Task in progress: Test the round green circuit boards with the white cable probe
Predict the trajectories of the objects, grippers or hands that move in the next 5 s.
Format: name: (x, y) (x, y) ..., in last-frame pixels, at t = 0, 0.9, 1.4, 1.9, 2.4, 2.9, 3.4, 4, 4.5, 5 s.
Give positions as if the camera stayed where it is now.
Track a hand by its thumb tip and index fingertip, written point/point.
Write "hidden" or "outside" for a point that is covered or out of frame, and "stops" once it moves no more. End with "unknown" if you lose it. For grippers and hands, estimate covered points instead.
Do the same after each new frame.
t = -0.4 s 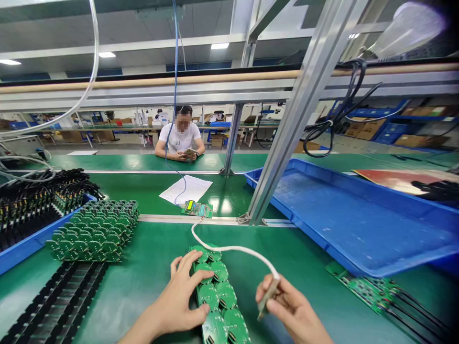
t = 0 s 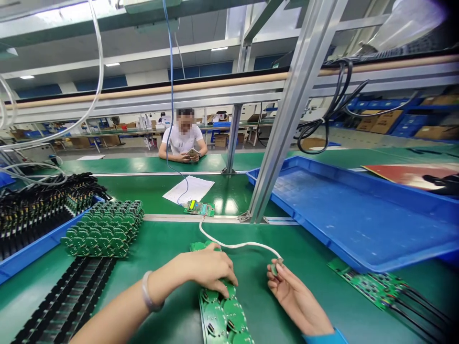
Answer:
white cable probe: (275, 268) hidden hidden (269, 267) (230, 231) (213, 232) (210, 232) (208, 233) (208, 231) (212, 235)
panel of round green circuit boards: (221, 298) (101, 247) (103, 248) (99, 250) (93, 251) stops
panel of round green circuit boards: hidden (206, 286) (206, 286) (206, 286) (216, 292) (214, 284) (213, 282) (212, 280) stops
left hand: (228, 299)/(236, 290) (84, 248)/(83, 251) (87, 250)/(86, 250) (92, 248)/(95, 242) (212, 285)/(197, 247) (209, 275)/(198, 247) (204, 275)/(198, 248) (204, 275)/(199, 248) (204, 277)/(200, 249) (208, 285)/(203, 254)

